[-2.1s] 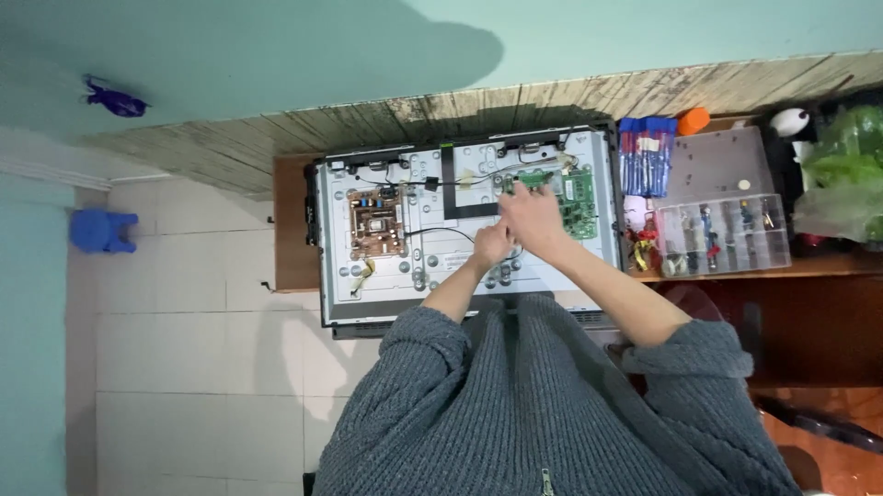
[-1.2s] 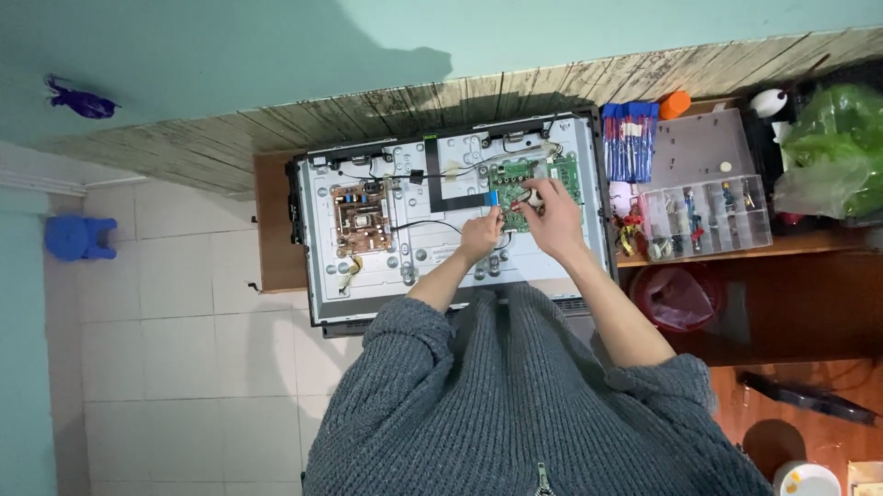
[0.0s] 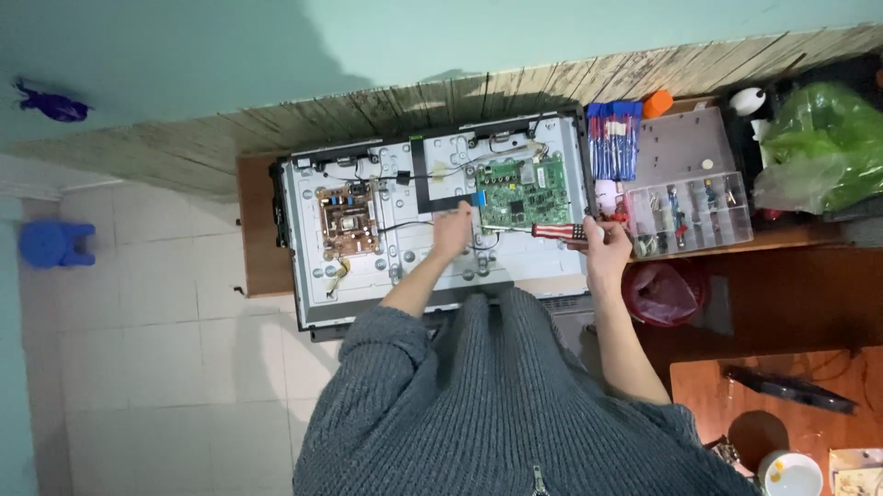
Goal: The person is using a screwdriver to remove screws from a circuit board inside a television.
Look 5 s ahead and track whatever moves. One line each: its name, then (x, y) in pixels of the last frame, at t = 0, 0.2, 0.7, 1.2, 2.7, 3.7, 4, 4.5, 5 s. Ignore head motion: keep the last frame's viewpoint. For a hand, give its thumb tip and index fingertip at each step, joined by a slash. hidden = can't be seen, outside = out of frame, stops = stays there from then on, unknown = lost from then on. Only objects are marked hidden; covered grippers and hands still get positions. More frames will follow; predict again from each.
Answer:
red and white handled screwdriver: (550, 231) (546, 229) (526, 198) (508, 174) (497, 156) (481, 161) (477, 153) (474, 160) (470, 168)
left hand: (471, 219)/(468, 214) (458, 222)/(454, 224) (458, 233)/(459, 226) (494, 219)/(486, 192) (499, 220)/(495, 189) (484, 173)/(483, 182) (481, 172)/(480, 184) (483, 164)/(486, 177) (476, 164)/(489, 156)
right hand: (588, 218)/(591, 224) (586, 213)/(579, 225) (539, 202)/(539, 203) (505, 172)/(514, 168) (491, 152)/(505, 145) (477, 150)/(497, 155) (475, 154)/(490, 152) (468, 159)/(491, 154) (479, 153)/(486, 156)

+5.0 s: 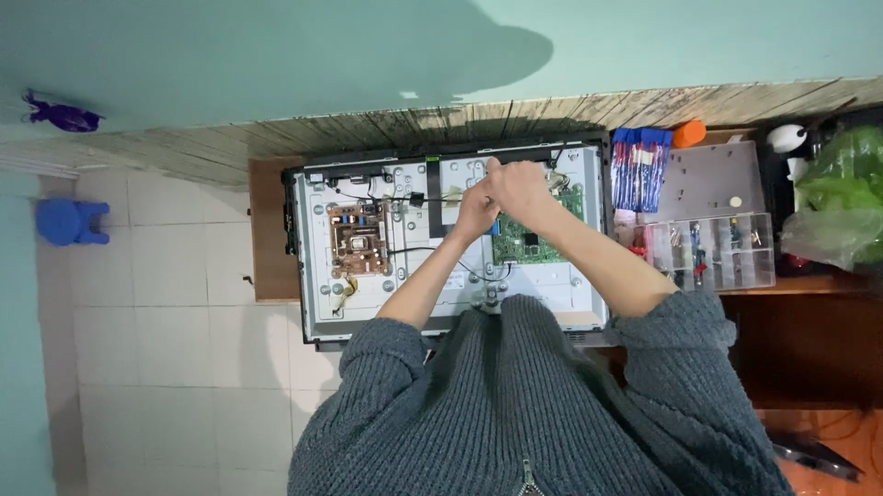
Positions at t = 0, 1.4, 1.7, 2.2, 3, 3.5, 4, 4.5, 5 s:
left hand: (496, 192)/(510, 185) (502, 188)/(507, 170) (509, 197)/(509, 167) (490, 200)/(493, 180) (496, 192)/(498, 183) (496, 191)/(495, 185) (493, 194)/(499, 180) (488, 200)/(497, 188) (486, 205)/(496, 178)
right hand: (500, 183)/(507, 187) (478, 186)/(481, 181) (485, 184)/(483, 181) (471, 197)/(475, 186) (485, 185)/(485, 176) (481, 178)/(485, 173) (487, 188)/(501, 188) (473, 191)/(489, 184) (475, 203)/(494, 196)

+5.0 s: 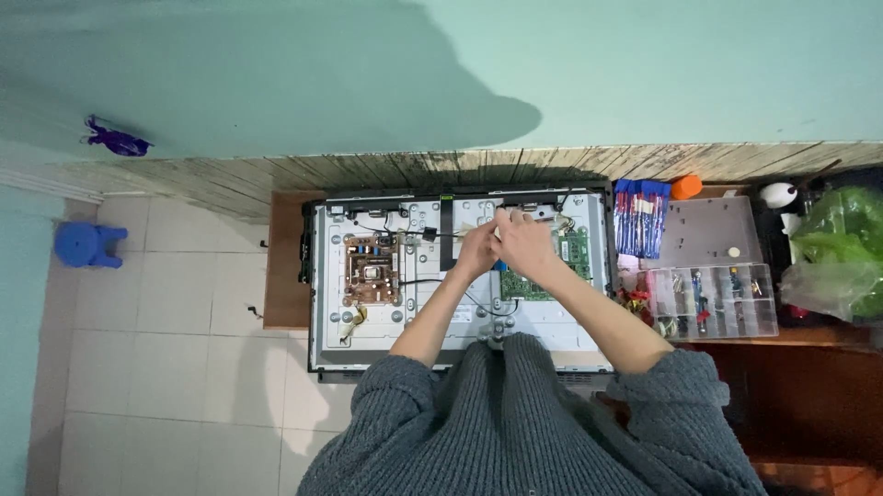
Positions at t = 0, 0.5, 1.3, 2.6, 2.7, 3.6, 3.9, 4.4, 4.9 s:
left hand: (496, 240)/(507, 215) (498, 237)/(506, 206) (507, 232)/(511, 219) (512, 230)/(512, 223) (513, 228)/(515, 218) (501, 234)/(507, 222) (501, 233)/(503, 229) stops
right hand: (488, 235)/(505, 230) (493, 236)/(507, 228) (502, 238)/(512, 236) (511, 220)/(520, 213) (510, 221)/(518, 216) (498, 227)/(497, 219) (489, 240)/(503, 226) (504, 232)/(494, 215) (502, 231)/(499, 222)

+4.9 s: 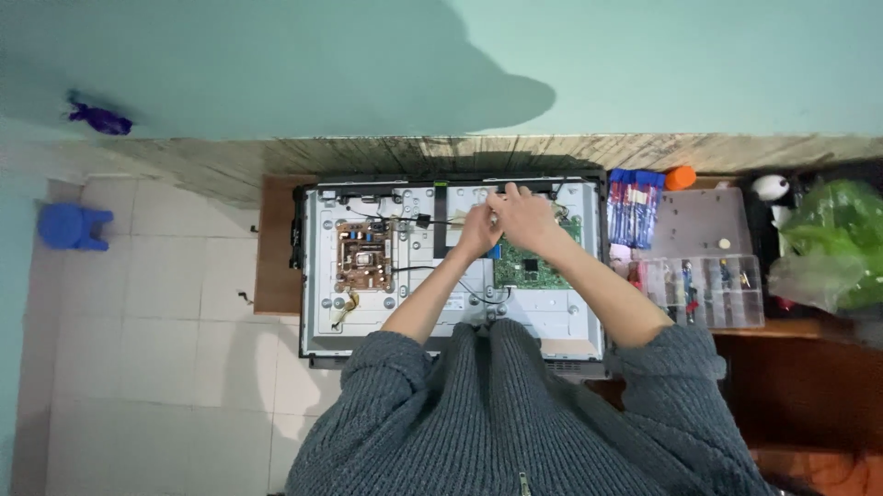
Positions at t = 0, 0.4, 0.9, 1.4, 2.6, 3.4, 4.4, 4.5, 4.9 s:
left hand: (506, 219)/(511, 209) (512, 213)/(510, 204) (512, 214)/(514, 201) (502, 214)/(509, 204) (499, 211)/(504, 211) (494, 220)/(502, 204) (498, 216)/(508, 191) (500, 212)/(507, 190) (498, 212)/(505, 199)
right hand: (500, 215)/(498, 207) (499, 209)/(509, 203) (512, 200)/(522, 200) (494, 213)/(505, 200) (491, 206)/(501, 202) (494, 207)/(498, 202) (493, 216)/(501, 205) (497, 204)/(503, 201) (495, 209)/(498, 198)

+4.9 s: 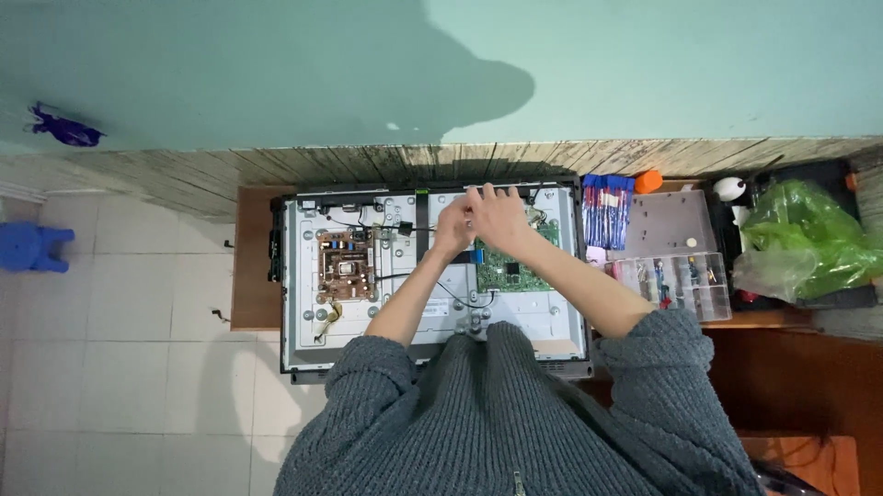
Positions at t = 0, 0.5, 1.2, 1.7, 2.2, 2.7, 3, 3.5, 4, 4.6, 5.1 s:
right hand: (475, 214)/(477, 203) (476, 218)/(478, 208) (475, 208)/(482, 210) (477, 221)/(485, 207) (476, 221)/(489, 209) (476, 217)/(488, 188) (475, 220)/(490, 205) (477, 225)/(486, 212) (469, 214)/(480, 211) (469, 220)/(481, 214) (472, 211)/(484, 207)

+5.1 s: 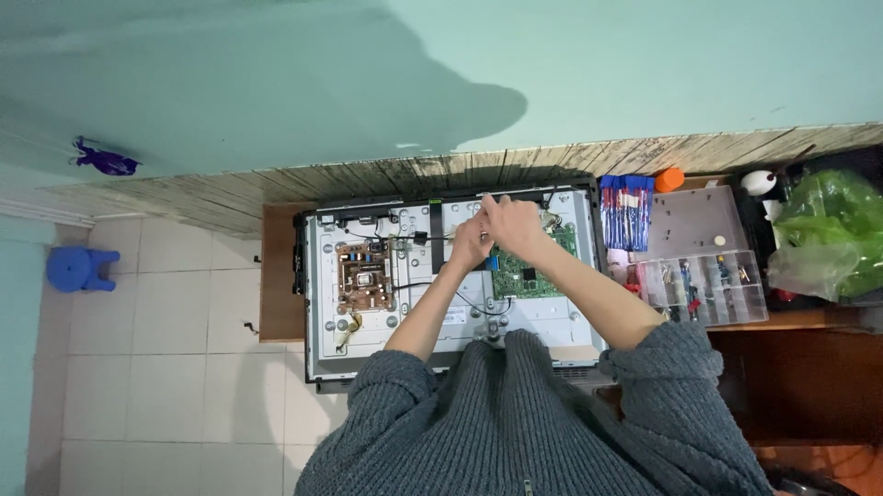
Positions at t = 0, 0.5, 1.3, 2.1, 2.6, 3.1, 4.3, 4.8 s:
left hand: (495, 228)/(499, 208) (493, 231)/(496, 216) (500, 230)/(507, 223) (487, 233)/(490, 222) (495, 230)/(498, 221) (508, 233)/(506, 220) (500, 230)/(496, 239) (495, 234)/(491, 233)
right hand: (481, 218)/(493, 213) (485, 224)/(493, 218) (487, 221)/(492, 217) (474, 235)/(470, 215) (476, 235)/(470, 216) (489, 220)/(484, 208) (489, 221)/(482, 214) (493, 217)/(488, 194)

